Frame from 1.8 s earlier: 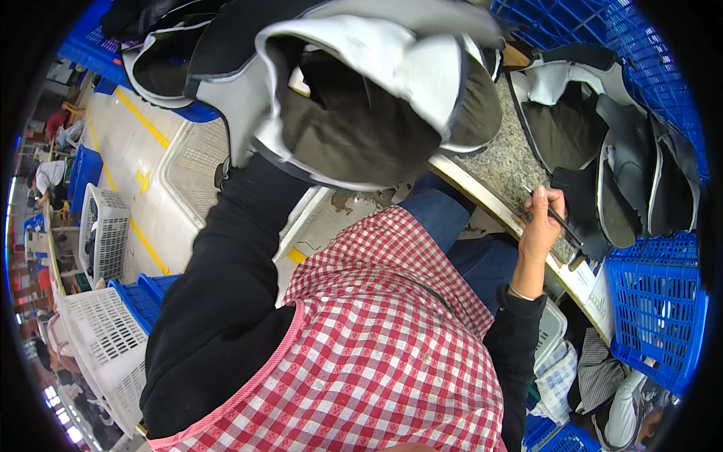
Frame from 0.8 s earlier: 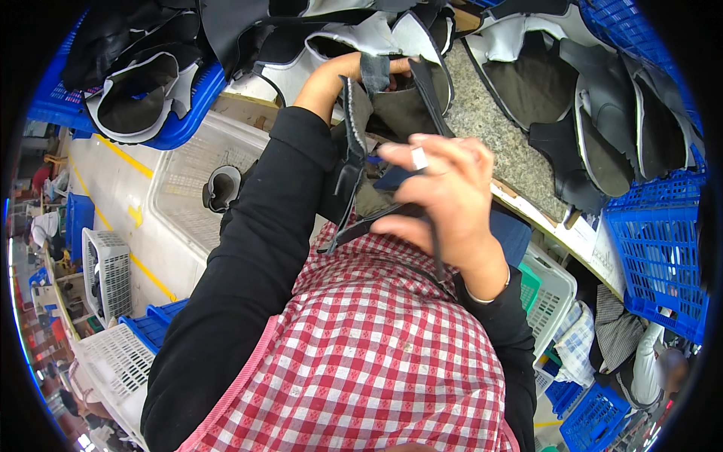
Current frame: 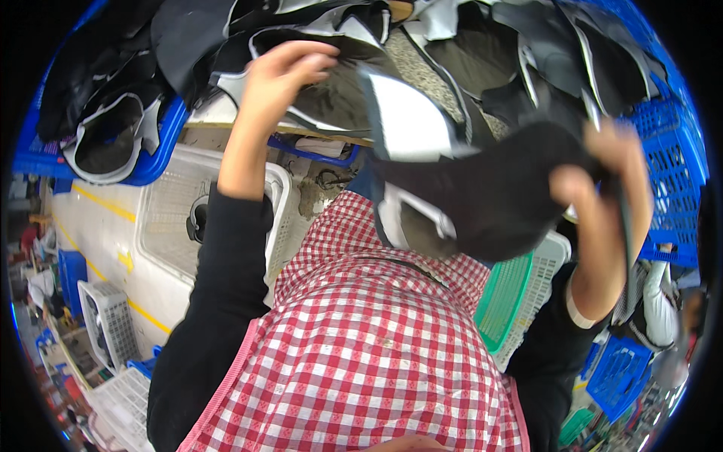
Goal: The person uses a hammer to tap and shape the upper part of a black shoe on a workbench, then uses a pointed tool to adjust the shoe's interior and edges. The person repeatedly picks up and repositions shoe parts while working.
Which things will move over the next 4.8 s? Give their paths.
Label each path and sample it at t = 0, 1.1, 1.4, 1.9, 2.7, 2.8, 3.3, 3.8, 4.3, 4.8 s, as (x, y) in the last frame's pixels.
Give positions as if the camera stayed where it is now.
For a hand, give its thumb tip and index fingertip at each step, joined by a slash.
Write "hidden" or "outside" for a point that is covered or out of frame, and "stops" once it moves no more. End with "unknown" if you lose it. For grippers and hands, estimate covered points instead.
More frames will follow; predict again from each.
black pen-like pointed tool: (625, 232) (476, 131) (479, 134) (475, 131) (444, 111) (450, 112) (441, 112) (495, 133) (551, 46) (473, 38)
black shoe upper with olive tongue: (474, 186) (439, 95) (441, 97) (440, 98) (442, 72) (442, 72) (442, 72) (420, 73) (490, 28) (471, 14)
black shoe upper with white lining: (322, 79) (322, 79) (322, 79) (322, 79) (345, 105) (348, 106) (348, 108) (326, 93) (351, 55) (384, 79)
left hand: (322, 63)/(326, 55) (433, 101)/(433, 85) (438, 103)/(437, 90) (438, 104)/(440, 89) (375, 91)/(371, 83) (378, 89)/(372, 83) (379, 92)/(371, 85) (289, 106)/(271, 87) (356, 108)/(352, 113) (275, 80)/(285, 81)
right hand: (551, 164)/(581, 138) (438, 110)/(447, 120) (439, 115)/(450, 127) (436, 115)/(448, 127) (397, 105)/(408, 114) (404, 102)/(414, 113) (396, 106)/(412, 116) (461, 94)/(469, 73) (522, 15)/outside (458, 30)/outside

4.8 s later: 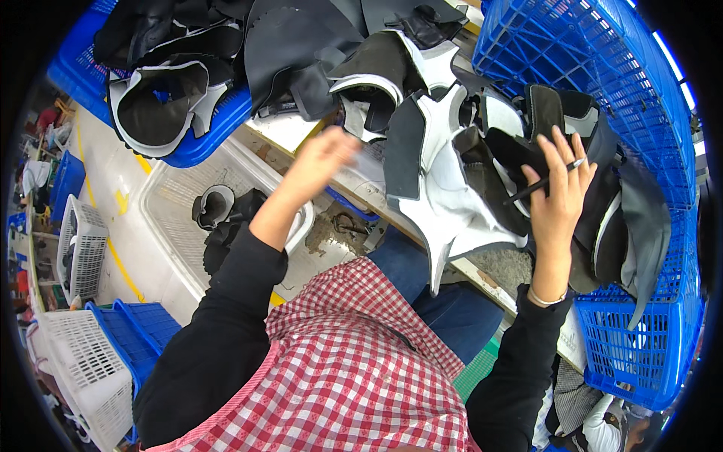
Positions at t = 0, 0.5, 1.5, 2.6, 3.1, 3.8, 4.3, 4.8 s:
black pen-like pointed tool: (540, 184) (470, 276) (567, 187) (411, 128) (449, 239) (383, 349) (470, 326) (411, 334)
black shoe upper with olive tongue: (542, 141) (550, 119) stops
black shoe upper with white lining: (452, 186) (451, 185) (525, 133) (535, 203) stops
black shoe upper with white lining: (390, 66) (400, 69) (383, 141) (406, 78) stops
black shoe upper with white rim and olive interior: (367, 113) (367, 113) (367, 113) (380, 144) (402, 171) (477, 128) (488, 162) (445, 173)
left hand: (357, 140)/(362, 140) (361, 50)/(349, 75) (331, 73)/(340, 82) (314, 78)/(318, 70) (350, 127)/(359, 116) (468, 203)/(476, 205) (454, 148)/(485, 151) (444, 185)/(458, 186)
right hand: (530, 168)/(540, 139) (474, 257)/(484, 231) (543, 119)/(560, 118) (426, 93)/(437, 97) (457, 180)/(458, 187) (397, 333)/(406, 334) (440, 305)/(442, 310) (405, 309)/(416, 287)

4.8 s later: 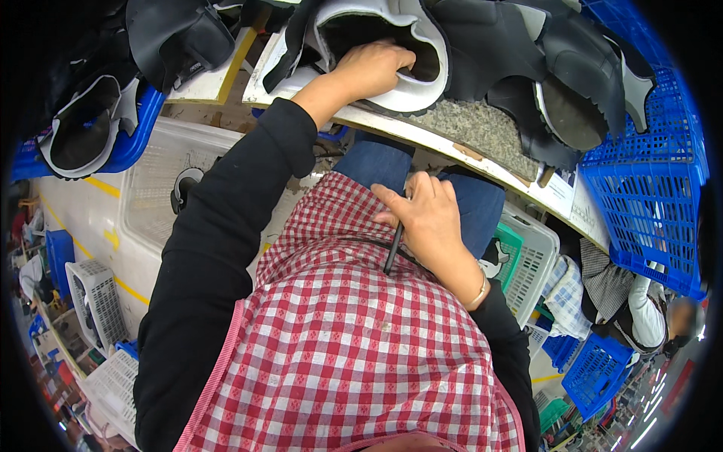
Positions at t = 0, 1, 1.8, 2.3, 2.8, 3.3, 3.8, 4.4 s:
black pen-like pointed tool: (396, 240) (473, 118) (475, 111) (485, 137) (484, 136) (470, 115) (504, 141) (375, 57)
black shoe upper with white rim and olive interior: (378, 54) (390, 62) (398, 68) (379, 48) (163, 14) outside stops
black shoe upper with thin white edge: hidden hidden hidden hidden outside outside (296, 38) (304, 40)
left hand: (385, 69)/(402, 66) (414, 95)/(405, 71) (411, 94)/(406, 70) (322, 31)/(325, 10) unknown
right hand: (380, 213)/(383, 183) (427, 93)/(438, 101) (429, 96)/(442, 109) (462, 103)/(450, 103) (471, 106)/(456, 99) (448, 82)/(450, 76) (504, 108)/(478, 85) (325, 61)/(346, 67)

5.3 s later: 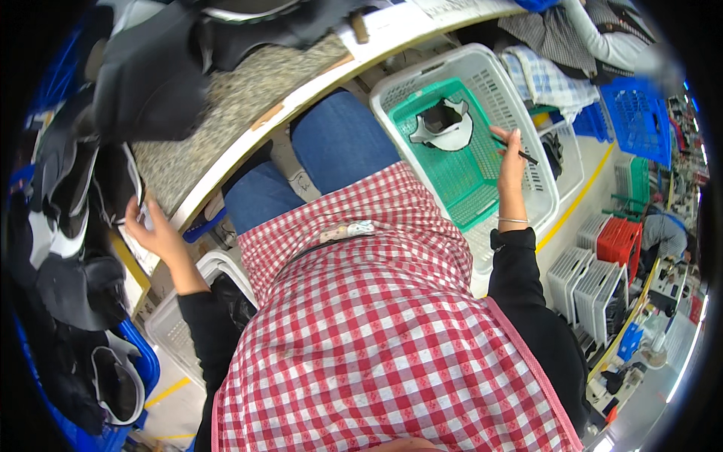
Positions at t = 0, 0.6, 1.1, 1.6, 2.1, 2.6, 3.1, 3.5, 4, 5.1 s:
black pen-like pointed tool: (516, 150) (464, 180) (511, 175) (603, 170) (505, 93) (364, 42) hidden hidden hidden hidden
black boot upper with white toe lining: (443, 124) (443, 124) (443, 124) (527, 97) (349, 165) (193, 272) (150, 277) (167, 121) (148, 181) (155, 170)
left hand: (155, 197)/(141, 194) (319, 60)/(312, 44) (316, 72)/(304, 52) (346, 56)/(332, 43) (251, 180)/(263, 154) (175, 308)/(171, 289) (158, 324)/(143, 306) (149, 229)/(149, 210) (179, 243)/(171, 238) (147, 260)/(138, 243)
right hand: (508, 132)/(488, 129) (456, 177)/(453, 182) (447, 147)/(448, 151) (576, 157)/(573, 142) (478, 174)/(466, 156) (373, 57)/(367, 53) (369, 21)/(361, 13) (256, 154)/(243, 132) (243, 222)/(236, 192) (364, 192)/(290, 209)

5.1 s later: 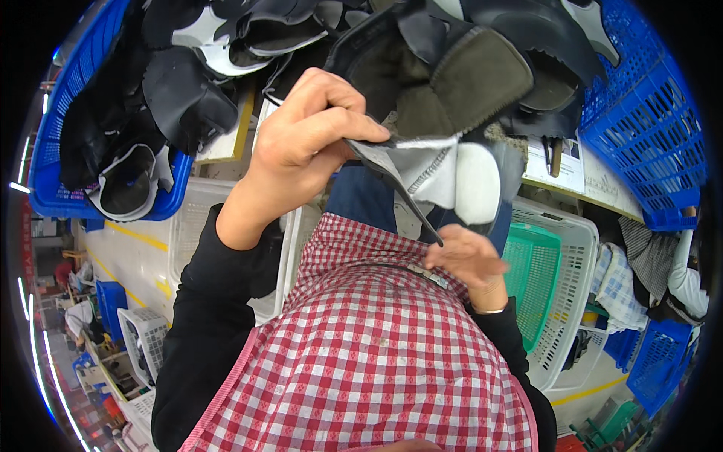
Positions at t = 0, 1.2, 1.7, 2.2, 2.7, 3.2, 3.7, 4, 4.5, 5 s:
black shoe upper with white lining: hidden hidden hidden hidden hidden hidden hidden hidden (378, 110) (389, 76)
black boot upper with white toe lining: (435, 113) (410, 139) (413, 139) (438, 85) (448, 17) (434, 58) (424, 75) (425, 91) (403, 256) (405, 254)
left hand: (338, 146)/(379, 131) (364, 184)/(385, 165) (361, 193)/(380, 163) (378, 74)/(406, 54) (425, 123)/(456, 88) (385, 92)/(425, 88) (398, 116)/(426, 107) (378, 155)/(390, 145) (369, 163)/(360, 157) (406, 95)/(412, 78)
right hand: (502, 262)/(433, 230) (431, 187)/(421, 170) (435, 187)/(435, 181) (450, 121)/(454, 107) (462, 54)/(462, 42) (441, 75)/(445, 59) (441, 95)/(442, 78) (455, 139)/(461, 131) (423, 287)/(430, 290) (434, 279)/(440, 279)

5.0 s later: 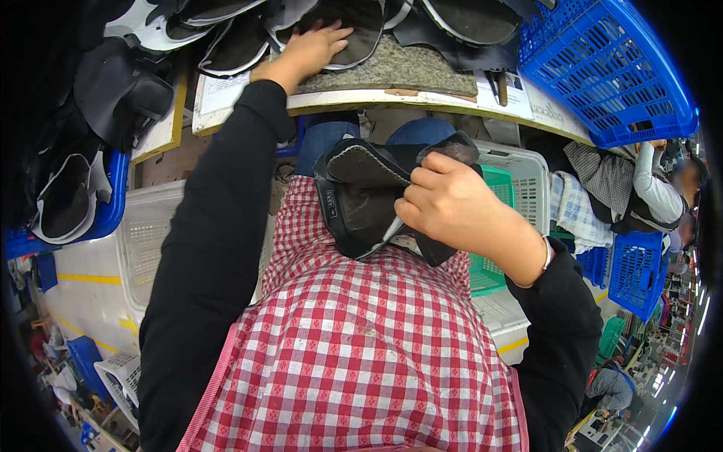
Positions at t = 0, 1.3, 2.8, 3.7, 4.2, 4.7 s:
black shoe upper with white lining: (333, 28) (323, 56) (323, 56) (323, 56) (323, 56) hidden
black boot upper with white toe lining: (384, 194) (390, 174) (397, 184) (402, 181) (399, 183) (362, 201)
left hand: (350, 46)/(354, 31) (351, 177)/(365, 153) (398, 196)/(405, 187) (394, 199)/(407, 192) (399, 195)/(399, 193) (373, 154)/(371, 154)
right hand: (421, 214)/(428, 212) (416, 201)/(407, 192) (411, 207)/(422, 203) (413, 201)/(423, 207) (428, 196)/(424, 195) (370, 182)/(386, 172)

